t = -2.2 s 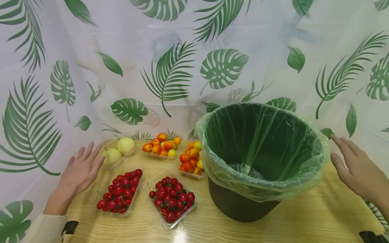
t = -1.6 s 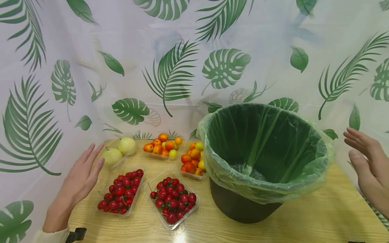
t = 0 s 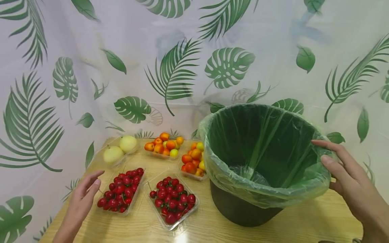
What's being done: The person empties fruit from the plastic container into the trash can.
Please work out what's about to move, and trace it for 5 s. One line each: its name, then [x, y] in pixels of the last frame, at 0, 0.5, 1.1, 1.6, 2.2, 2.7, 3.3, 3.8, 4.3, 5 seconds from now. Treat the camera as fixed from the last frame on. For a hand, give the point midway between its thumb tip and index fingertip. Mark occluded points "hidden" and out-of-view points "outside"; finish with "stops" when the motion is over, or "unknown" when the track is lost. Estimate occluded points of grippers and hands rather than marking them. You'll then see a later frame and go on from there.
clear plastic fruit container: [122, 192] [122, 192] [122, 192] [124, 191] [119, 190] [118, 191] [118, 175] [124, 161] [133, 148] [146, 137]
pile of red cherries: [122, 192] [122, 192] [122, 192] [123, 190] [119, 189] [119, 189] [119, 174] [125, 160] [134, 147] [146, 136]
left hand: [116, 170] [113, 183] [117, 185] [121, 183] [118, 182] [113, 180] [111, 170] [117, 159] [125, 147] [135, 136]

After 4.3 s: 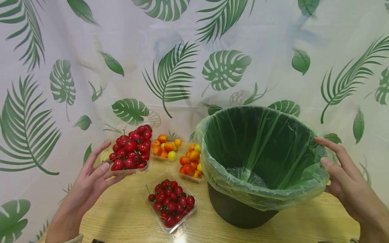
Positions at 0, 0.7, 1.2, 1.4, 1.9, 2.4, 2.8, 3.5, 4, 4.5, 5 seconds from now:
clear plastic fruit container: [131, 151] [143, 139] [156, 124] [161, 120] [181, 114] [197, 107] [208, 105] [220, 111] [223, 110] [224, 109] [226, 108]
pile of red cherries: [131, 149] [144, 138] [157, 123] [162, 119] [181, 112] [198, 107] [208, 105] [220, 111] [223, 113] stops
left hand: [122, 149] [132, 138] [145, 124] [150, 120] [168, 110] [182, 104] [193, 103] [208, 111] [213, 117] [214, 118] [217, 120]

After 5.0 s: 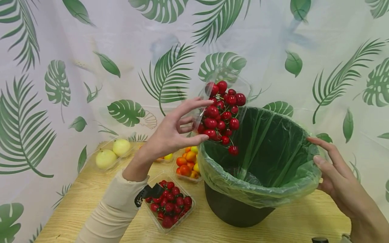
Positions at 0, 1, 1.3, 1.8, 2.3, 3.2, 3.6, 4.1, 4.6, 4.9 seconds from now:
clear plastic fruit container: [222, 109] [225, 106] [227, 107] [230, 106] [229, 106] [189, 108] [165, 115] [143, 130] [133, 148] [126, 164]
pile of red cherries: [220, 115] [226, 130] [221, 127] [222, 128] [239, 175] stops
left hand: [213, 120] [216, 122] [217, 122] [220, 124] [218, 124] [174, 118] [160, 128] [141, 142] [127, 156] [122, 165]

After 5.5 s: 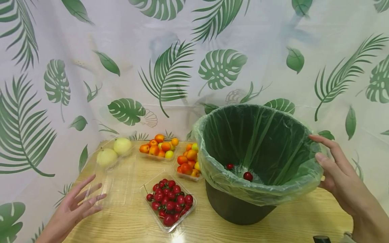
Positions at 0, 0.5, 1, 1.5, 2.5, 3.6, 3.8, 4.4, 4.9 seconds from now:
clear plastic fruit container: [117, 186] [115, 199] [110, 203] stops
clear plastic fruit container: [170, 202] [170, 202] [170, 202] [170, 202] [170, 202] [170, 203] [169, 204] [166, 200] [160, 184]
pile of red cherry tomatoes and cherries: [170, 201] [170, 201] [170, 201] [170, 201] [170, 201] [171, 202] [170, 202] [168, 197] [161, 183]
left hand: [109, 180] [108, 189] [105, 189] [118, 176] [166, 173] [163, 182] [162, 181] [158, 180] [146, 171]

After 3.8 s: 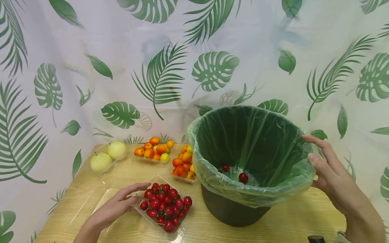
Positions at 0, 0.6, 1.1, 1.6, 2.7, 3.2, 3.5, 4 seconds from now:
clear plastic fruit container: [163, 207] [161, 203] [154, 188] [147, 165] [148, 133] [159, 122] [170, 115] [186, 109]
pile of red cherry tomatoes and cherries: [165, 205] [163, 201] [155, 186] [148, 163] [150, 130] [161, 119] [170, 112] [186, 109]
left hand: [157, 184] [152, 183] [140, 175] [130, 163] [130, 136] [138, 124] [147, 118] [163, 114]

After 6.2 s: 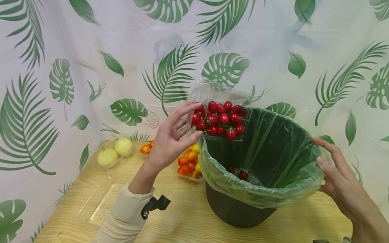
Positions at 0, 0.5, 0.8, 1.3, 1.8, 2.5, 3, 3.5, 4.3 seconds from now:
clear plastic fruit container: [220, 111] [222, 111] [223, 110] [225, 110] [226, 110] [219, 109] [189, 118] [165, 143] [161, 178]
pile of red cherry tomatoes and cherries: [219, 119] [221, 120] [222, 120] [228, 126] [246, 176] stops
left hand: [205, 120] [209, 122] [212, 124] [215, 124] [217, 124] [200, 121] [160, 122] [142, 142] [147, 169]

